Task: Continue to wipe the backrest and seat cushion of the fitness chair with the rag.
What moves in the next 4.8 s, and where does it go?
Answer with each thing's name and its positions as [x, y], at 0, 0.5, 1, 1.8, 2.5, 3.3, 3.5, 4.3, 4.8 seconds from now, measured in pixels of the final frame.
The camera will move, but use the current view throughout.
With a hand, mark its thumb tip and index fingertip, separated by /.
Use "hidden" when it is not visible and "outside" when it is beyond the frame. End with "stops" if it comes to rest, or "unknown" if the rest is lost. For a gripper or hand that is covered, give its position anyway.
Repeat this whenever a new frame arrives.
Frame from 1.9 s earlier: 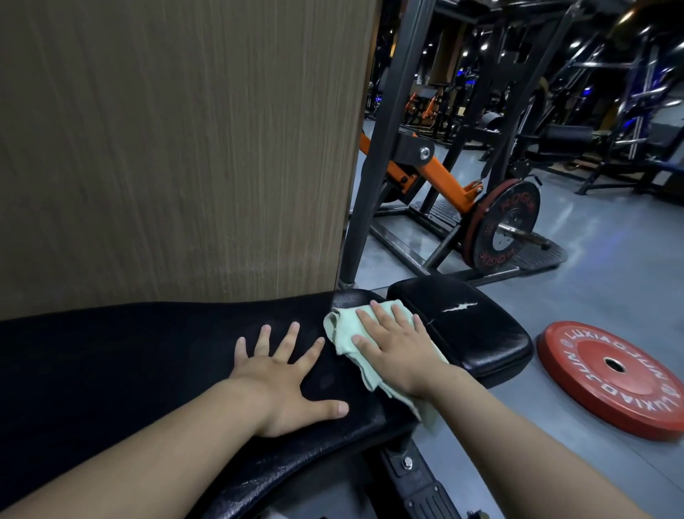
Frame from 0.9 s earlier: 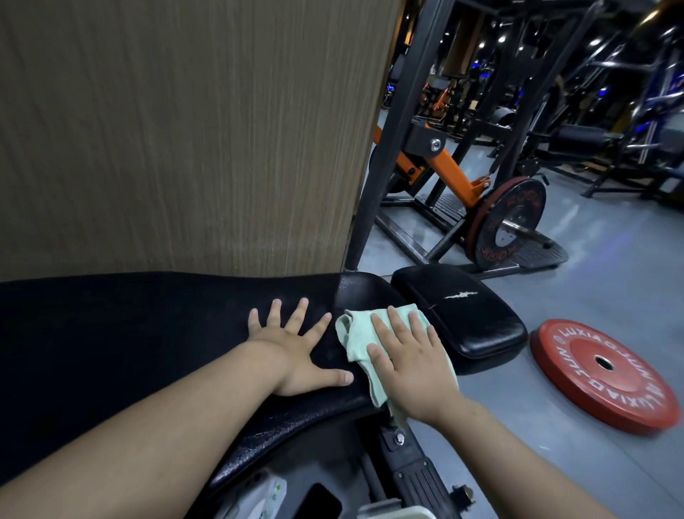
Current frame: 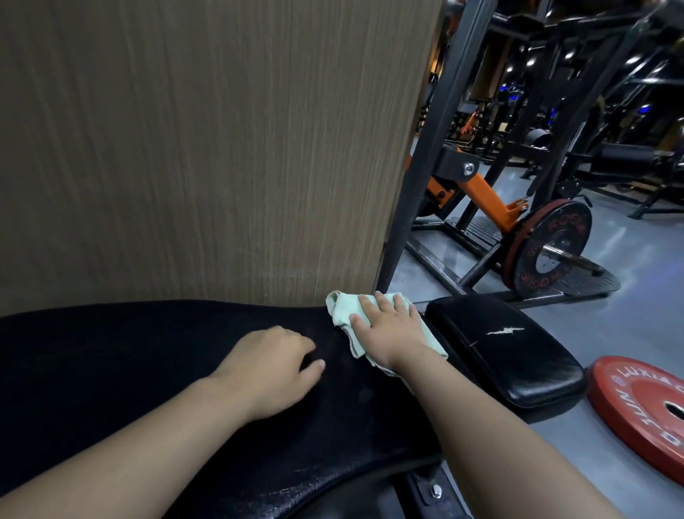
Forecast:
light green rag: [374, 325] [374, 370] [342, 413] [322, 361] [278, 393] [222, 441] [175, 506] [215, 328] outside
left hand: [327, 358]/[314, 353] [268, 400]/[251, 350] [240, 419]/[229, 361] [229, 426]/[223, 366] [156, 448]/[143, 372] [120, 450]/[120, 381] [80, 467]/[85, 386] outside outside
right hand: [355, 314]/[363, 294] [352, 361]/[361, 327] [313, 405]/[327, 355] [296, 354]/[308, 320] [243, 384]/[269, 339] [178, 439]/[220, 377] outside/[190, 423] [178, 324]/[214, 293] outside/[115, 452]

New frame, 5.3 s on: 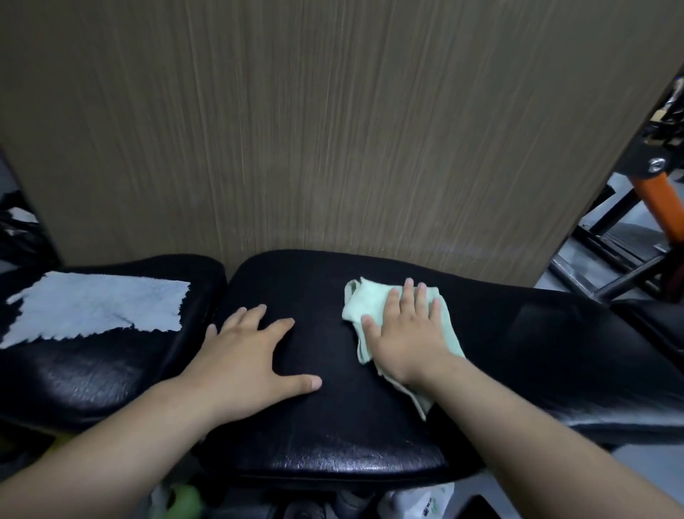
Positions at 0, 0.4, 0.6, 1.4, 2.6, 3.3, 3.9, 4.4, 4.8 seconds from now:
light green rag: [395, 324] [388, 279] [388, 299] [358, 297] [320, 300] [274, 397] [258, 275] [304, 261] [384, 269]
left hand: [321, 380]/[292, 311] [324, 380]/[294, 312] [321, 380]/[294, 312] [275, 391]/[274, 314] [198, 380]/[199, 313] [185, 357]/[202, 309] [231, 307]/[227, 281] [323, 307]/[309, 273] [384, 307]/[367, 276]
right hand: [369, 314]/[400, 285] [367, 270]/[373, 251] [361, 292]/[358, 266] [327, 297]/[324, 267] [292, 306]/[284, 272] [238, 418]/[230, 390] [229, 276]/[239, 255] [290, 250]/[310, 256] [373, 260]/[387, 264]

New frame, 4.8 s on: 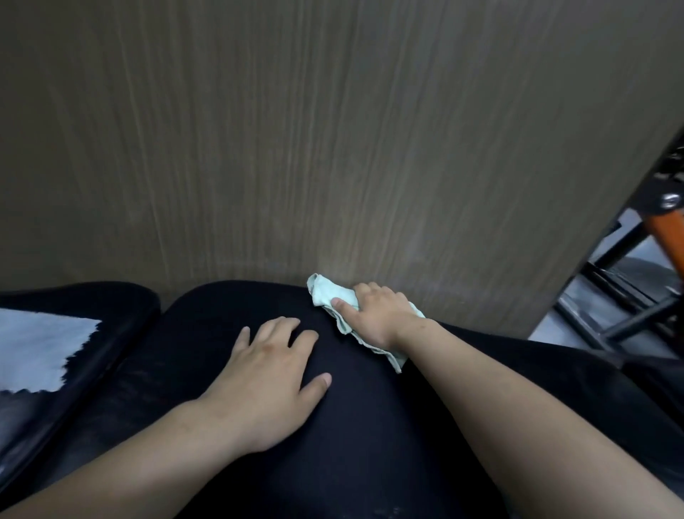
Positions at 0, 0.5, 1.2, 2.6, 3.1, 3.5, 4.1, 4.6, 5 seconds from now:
light green rag: [351, 308] [454, 343] [538, 355] [604, 486] [465, 465] [405, 485] [283, 486] [186, 477] [174, 440]
left hand: [333, 367]/[320, 323] [497, 417]/[483, 365] [586, 477]/[536, 395] [558, 452]/[529, 394] [368, 415]/[365, 369] [227, 435]/[244, 380] [123, 452]/[164, 398] [51, 403]/[87, 362] [29, 360]/[58, 324]
right hand: [336, 299]/[356, 302] [473, 340]/[480, 341] [585, 358]/[588, 363] outside outside/[499, 467] outside/[393, 493] outside/[237, 506] outside/[134, 490] outside/[115, 448]

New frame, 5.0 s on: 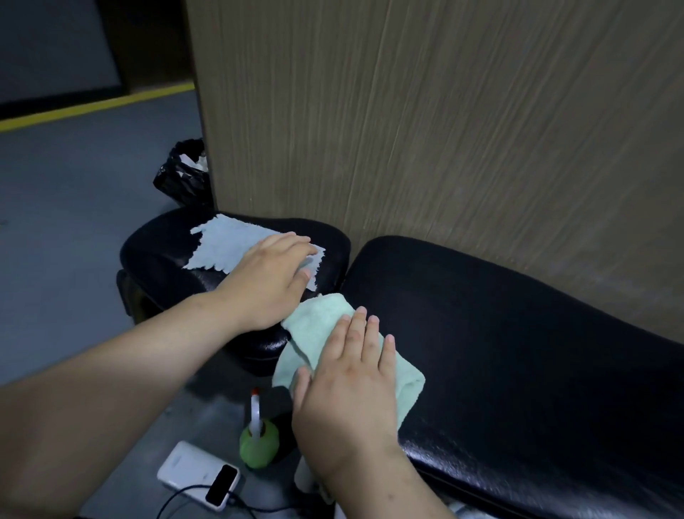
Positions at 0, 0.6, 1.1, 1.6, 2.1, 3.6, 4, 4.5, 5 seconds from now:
light green rag: [337, 353] [358, 313] [410, 358] [420, 397] [420, 397] [420, 397] [420, 397] [386, 374] [298, 312]
pale gray wipe with jagged edges: [248, 248] [248, 248] [248, 248] [248, 248] [262, 255] [429, 278] [436, 272] stops
left hand: [306, 266]/[315, 245] [277, 261]/[277, 241] [275, 257]/[275, 246] [247, 216]/[252, 206] [236, 231]/[222, 222] [396, 238]/[395, 233] [465, 318]/[458, 308] [385, 378]/[381, 338] [272, 303]/[281, 262]
right hand: [309, 372]/[350, 340] [339, 281]/[359, 250] [376, 318]/[402, 277] [387, 234]/[377, 222] [298, 246]/[308, 248] [486, 266]/[493, 270] [486, 358]/[476, 349] [408, 402]/[409, 327] [272, 302]/[301, 267]

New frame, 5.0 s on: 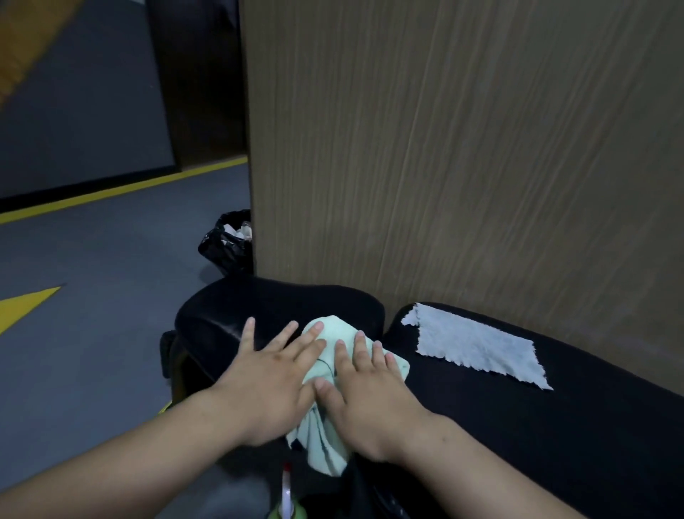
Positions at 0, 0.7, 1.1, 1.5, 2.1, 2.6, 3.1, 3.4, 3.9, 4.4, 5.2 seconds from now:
light green rag: [333, 380] [344, 308] [319, 378] [301, 370] [263, 312] [263, 364] [222, 320] [233, 309] [289, 304] [332, 314] [349, 333]
left hand: [320, 375]/[324, 332] [327, 304]/[332, 281] [305, 383]/[308, 333] [279, 375]/[284, 318] [246, 307]/[249, 279] [237, 381]/[227, 327] [199, 311]/[197, 279] [217, 290]/[216, 273] [284, 281]/[279, 273] [284, 303]/[273, 270] [260, 312]/[251, 283]
right hand: [318, 374]/[342, 337] [340, 300]/[351, 281] [311, 378]/[322, 332] [285, 370]/[301, 322] [251, 307]/[265, 280] [230, 379]/[256, 331] [202, 312]/[218, 278] [216, 291]/[228, 269] [283, 281]/[300, 291] [330, 298]/[344, 278] [310, 331]/[322, 301]

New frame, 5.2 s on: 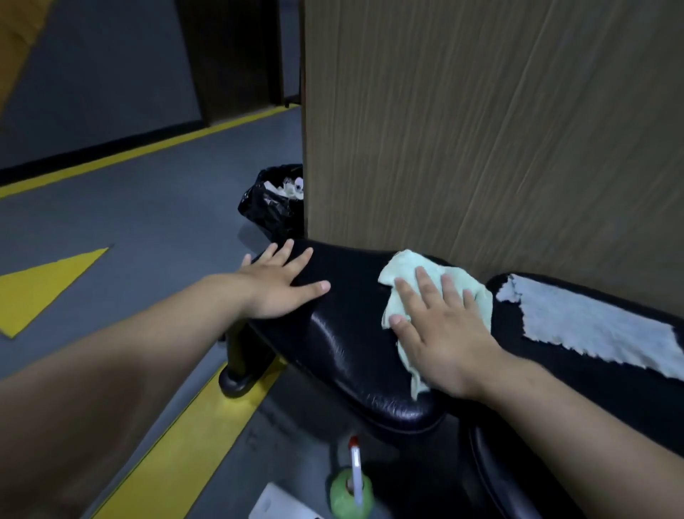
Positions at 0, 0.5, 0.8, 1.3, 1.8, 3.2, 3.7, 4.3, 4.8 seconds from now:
light green rag: [430, 308] [385, 369] [321, 334] [308, 346] [271, 320] [372, 314] [426, 311] stops
pale gray wipe with jagged edges: [593, 326] [593, 326] [593, 326] [593, 326] [593, 326] [593, 326] [593, 326] [593, 326] [574, 330]
left hand: [329, 283]/[312, 248] [292, 283]/[304, 247] [289, 284]/[306, 249] [311, 278]/[310, 249] [282, 270]/[297, 238] [289, 269]/[299, 237] [454, 261]/[436, 242] [563, 281]/[551, 258] [555, 298]/[537, 287]
right hand: [397, 310]/[402, 272] [368, 391]/[391, 305] [294, 349]/[335, 286] [293, 406]/[297, 326] [263, 354]/[255, 289] [350, 309]/[378, 264] [514, 311]/[513, 284] [665, 321]/[654, 300] [642, 319]/[639, 314]

